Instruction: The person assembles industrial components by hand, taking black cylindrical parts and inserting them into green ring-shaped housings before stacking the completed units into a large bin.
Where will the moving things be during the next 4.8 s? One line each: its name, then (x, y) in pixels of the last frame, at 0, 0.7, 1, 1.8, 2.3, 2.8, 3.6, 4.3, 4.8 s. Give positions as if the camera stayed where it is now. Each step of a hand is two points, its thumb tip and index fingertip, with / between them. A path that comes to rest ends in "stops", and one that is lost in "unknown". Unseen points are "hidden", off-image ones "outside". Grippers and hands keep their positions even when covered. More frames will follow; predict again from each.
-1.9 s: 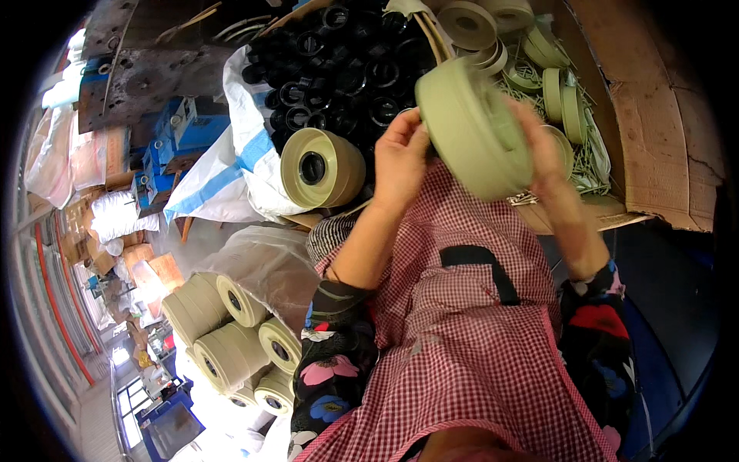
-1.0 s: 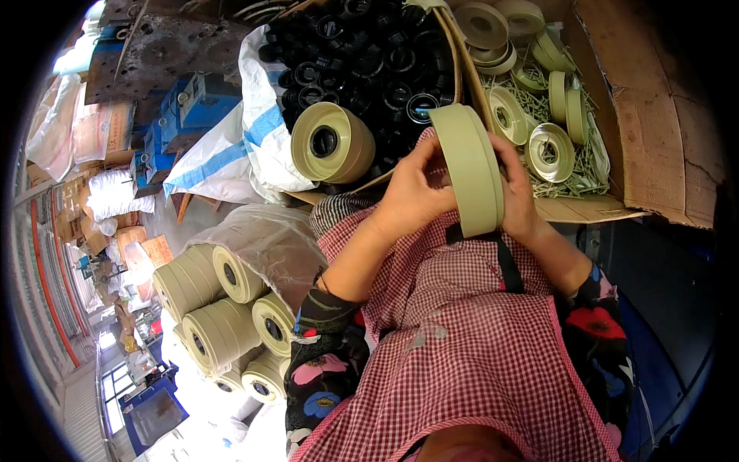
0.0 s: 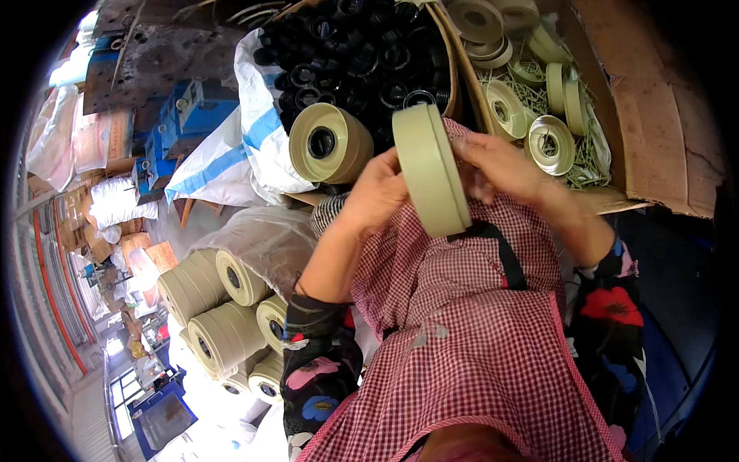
green ring housing: (431, 170) (306, 144) (317, 141) stops
green ring housing: (505, 109) (504, 107) (520, 104) (435, 153) (419, 210) (421, 181) (306, 140) (302, 146) (302, 146)
green ring housing: (551, 144) (551, 144) (551, 144) (551, 144) (551, 144) (551, 144) (546, 170) (516, 108) (431, 166)
black cylindrical insert: (420, 99) (420, 99) (424, 99) (435, 153) (442, 208) (443, 180) (349, 155) (292, 144) (292, 144)
left hand: (429, 162)/(434, 153) (317, 142)/(297, 125) (414, 119)/(409, 107) (447, 178)/(441, 146) (436, 212)/(426, 166) (426, 197)/(421, 162) (319, 122)/(301, 107) (420, 131)/(411, 128) (442, 179)/(419, 139)
right hand: (460, 151)/(458, 165) (498, 132)/(503, 118) (537, 94)/(540, 81) (470, 140)/(454, 111) (462, 230)/(434, 210) (459, 180)/(462, 198) (537, 139)/(550, 143) (540, 140)/(527, 119) (474, 233)/(464, 175)

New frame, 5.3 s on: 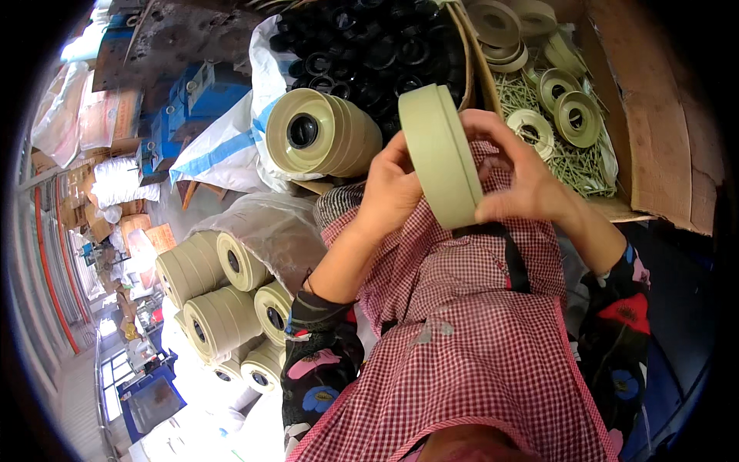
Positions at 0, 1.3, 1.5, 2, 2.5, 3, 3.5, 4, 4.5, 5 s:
green ring housing: (440, 156) (290, 133) stops
green ring housing: (530, 134) (536, 125) (548, 119) (465, 139) (449, 169) (452, 186) (449, 222) (417, 184) (274, 137) (268, 140)
black cylindrical insert: hidden hidden hidden hidden hidden (437, 180) (438, 223) (399, 183) (271, 135) (266, 140)
left hand: (444, 161)/(437, 131) (428, 114)/(413, 128) (435, 119)/(419, 125) (461, 169)/(450, 140) (453, 162)/(452, 144) (449, 205)/(443, 159) (439, 254)/(454, 195) (392, 218)/(390, 138) (285, 139)/(261, 117) (283, 138)/(248, 118)
right hand: (477, 199)/(460, 123) (547, 111)/(541, 116) (586, 112)/(562, 108) (495, 159)/(476, 142) (483, 220)/(473, 137) (469, 161)/(444, 167) (451, 190)/(435, 218) (437, 220)/(439, 242) (531, 105)/(536, 96) (528, 124)/(538, 116)

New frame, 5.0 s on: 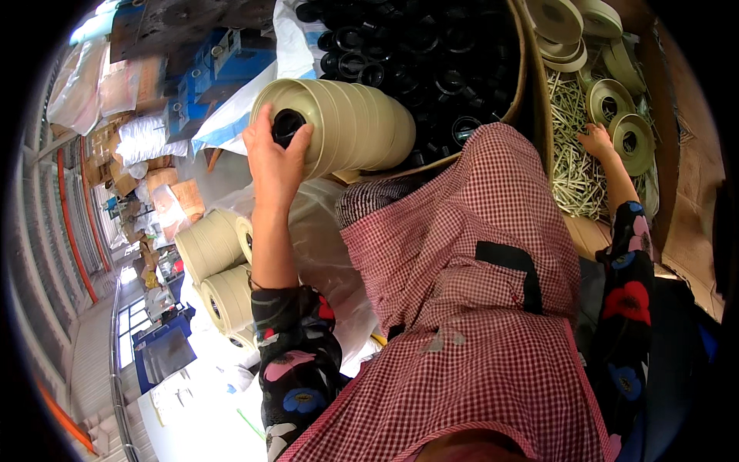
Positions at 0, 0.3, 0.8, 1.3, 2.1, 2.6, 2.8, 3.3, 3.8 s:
green ring housing: (608, 104) (588, 110) (587, 161) (498, 182) (401, 311) (396, 304) (399, 296) (386, 297) (247, 158)
black cylindrical insert: hidden hidden hidden (440, 169) (443, 205) (444, 226) (444, 233) (439, 238) (278, 112)
left hand: (305, 128)/(267, 104) (302, 113)/(270, 93) (468, 80)/(452, 75) (473, 177)/(474, 148) (456, 265)/(469, 216) (458, 243)/(482, 220) (453, 251)/(470, 217) (448, 267)/(447, 211) (298, 123)/(266, 103)
right hand: (578, 133)/(590, 126) (572, 128)/(579, 125) (622, 161)/(619, 147) (601, 125)/(582, 100) (465, 275)/(453, 237) (466, 261)/(459, 236) (469, 233)/(464, 208) (476, 230)/(467, 209) (418, 108)/(414, 121)

